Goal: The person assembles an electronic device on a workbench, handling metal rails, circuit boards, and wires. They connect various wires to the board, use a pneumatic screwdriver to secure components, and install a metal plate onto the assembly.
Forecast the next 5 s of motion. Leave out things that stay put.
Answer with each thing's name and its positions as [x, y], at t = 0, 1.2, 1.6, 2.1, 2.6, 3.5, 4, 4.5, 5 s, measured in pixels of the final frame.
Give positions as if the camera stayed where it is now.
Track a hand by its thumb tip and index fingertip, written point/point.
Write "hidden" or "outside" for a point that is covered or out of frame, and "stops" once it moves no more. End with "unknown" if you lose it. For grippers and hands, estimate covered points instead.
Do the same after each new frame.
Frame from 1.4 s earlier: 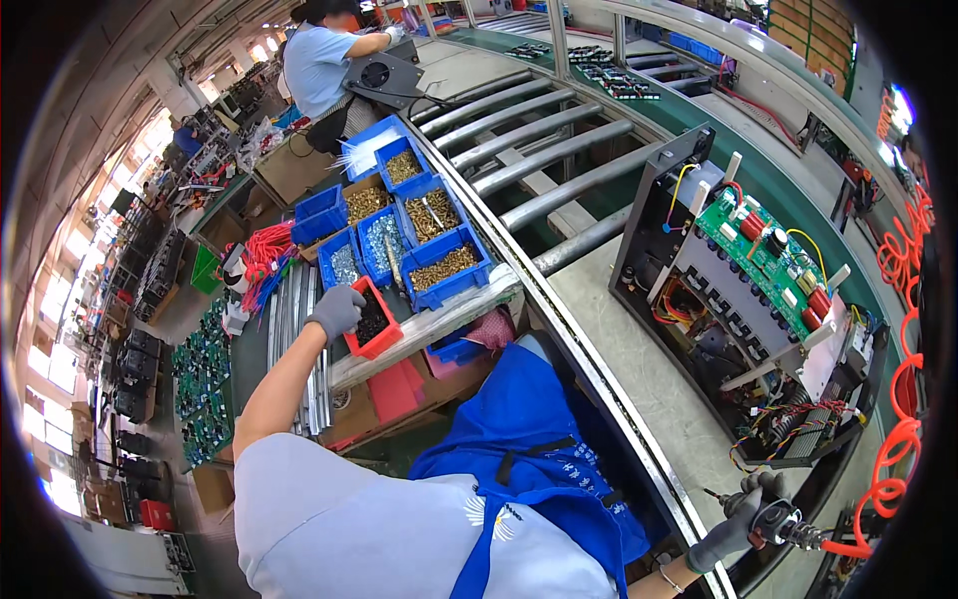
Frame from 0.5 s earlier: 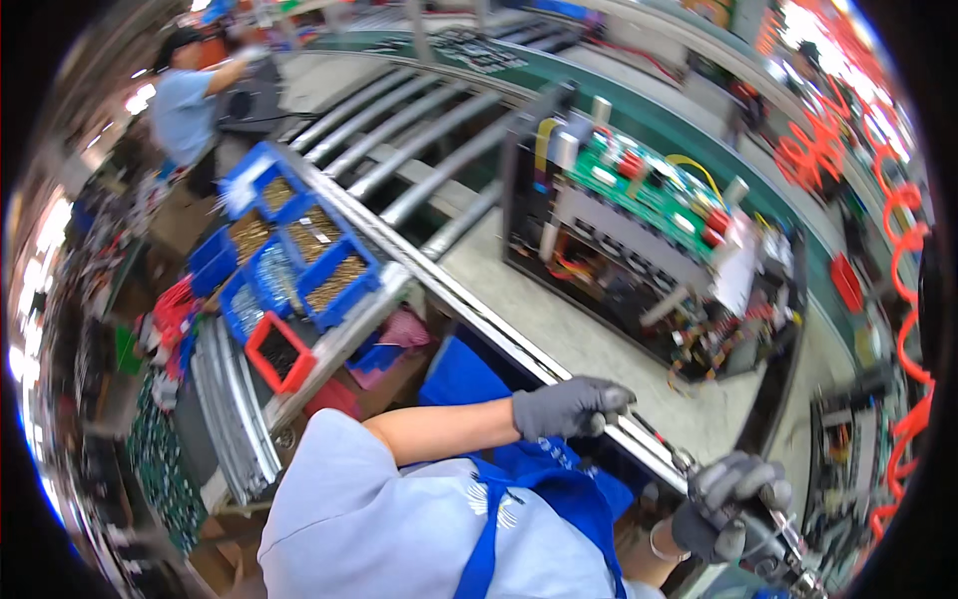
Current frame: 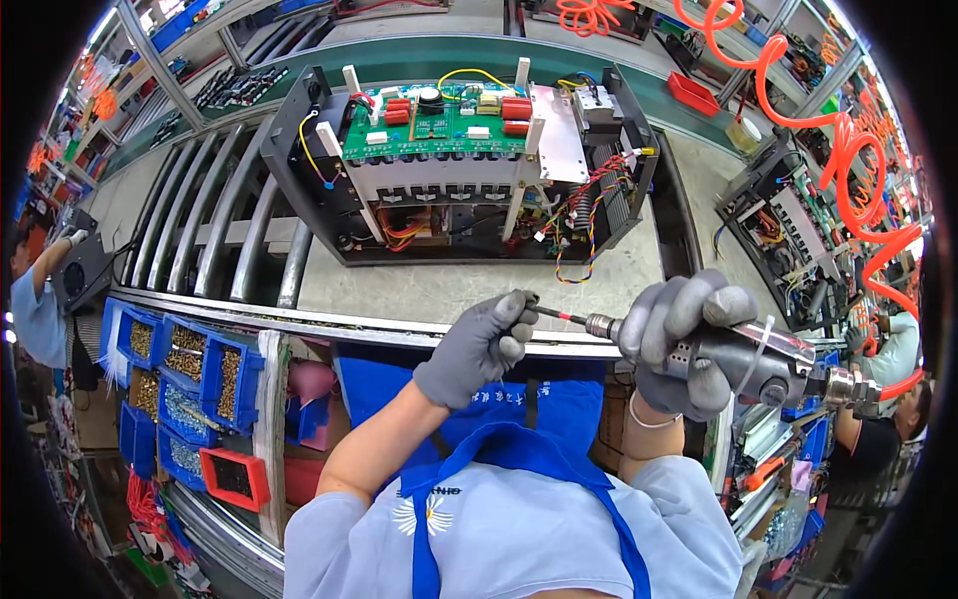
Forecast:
pneumatic screwdriver with orange coiled hose: [729, 358] [730, 114] [644, 72] [600, 60] [567, 8] [699, 354] [697, 367] [710, 364] [729, 102]
small black screw: [531, 307] [559, 147] [542, 157] [541, 160] hidden hidden hidden hidden hidden
small black screw: hidden hidden hidden hidden hidden [520, 332] [517, 338] [530, 332] [600, 149]
left hand: [505, 290]/[528, 305] [552, 177]/[564, 203] [565, 172]/[574, 194] [562, 170]/[570, 188] [550, 170]/[555, 177] [502, 327]/[513, 330] [498, 324]/[515, 330] [510, 313]/[525, 322] [493, 305]/[518, 309]
right hand: [707, 388]/[724, 295] [705, 89]/[669, 61] [608, 32]/[606, 18] [582, 12]/[578, 4] [530, 6]/[534, 8] [648, 352]/[669, 301] [663, 377]/[667, 307] [691, 378]/[698, 296] [701, 75]/[702, 50]

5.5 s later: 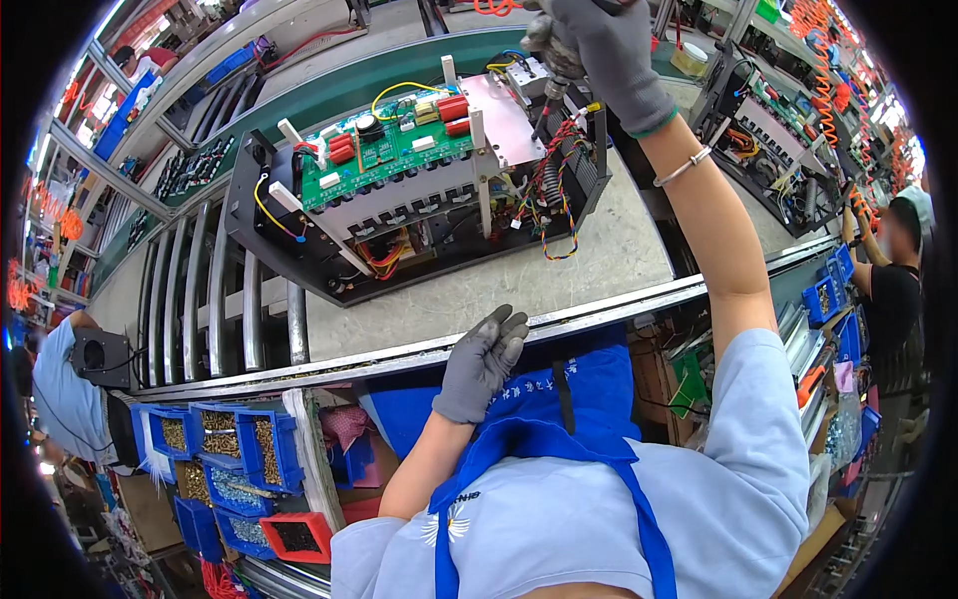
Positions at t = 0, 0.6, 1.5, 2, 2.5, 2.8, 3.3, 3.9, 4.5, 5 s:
pneumatic screwdriver with orange coiled hose: [576, 30] [538, 30] [623, 64] [709, 230] [700, 82] outside [486, 7] [456, 9] [479, 3] outside
small black screw: hidden hidden hidden [495, 238] [493, 101] [475, 49] [479, 76] [473, 82] [481, 81] [470, 74]
left hand: [487, 327]/[506, 311] [487, 321]/[504, 308] [473, 269]/[497, 256] [462, 231]/[490, 228] [441, 85]/[488, 108] [431, 41]/[418, 51] [455, 91]/[468, 87] [456, 73]/[466, 78] stops
right hand: outside outside [599, 7]/outside [720, 213]/[703, 97] [744, 53]/outside outside outside outside outside outside

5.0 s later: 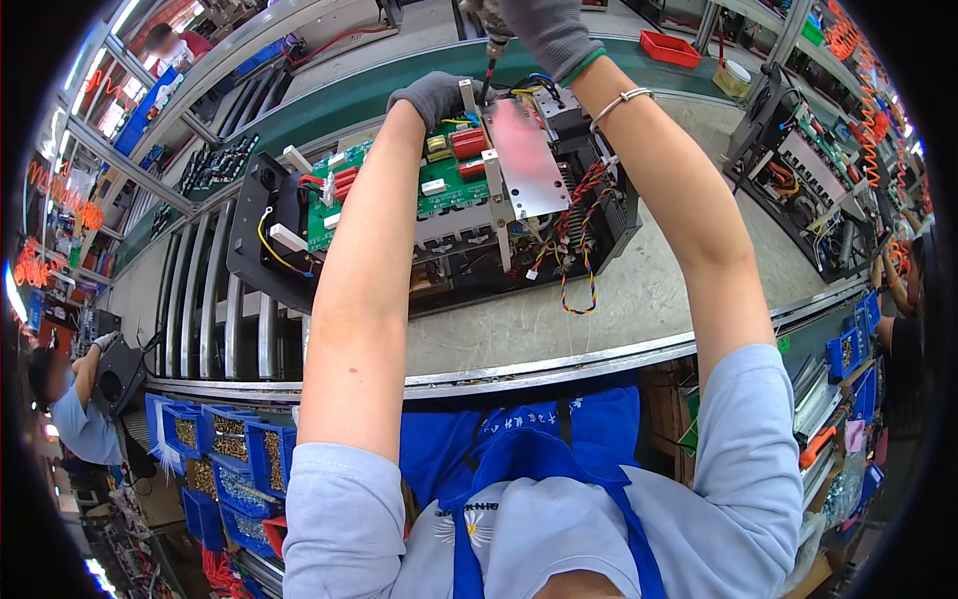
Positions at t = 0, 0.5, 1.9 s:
left hand: [479, 92]/[483, 99] [467, 59]/[479, 80] [435, 57]/[446, 73]

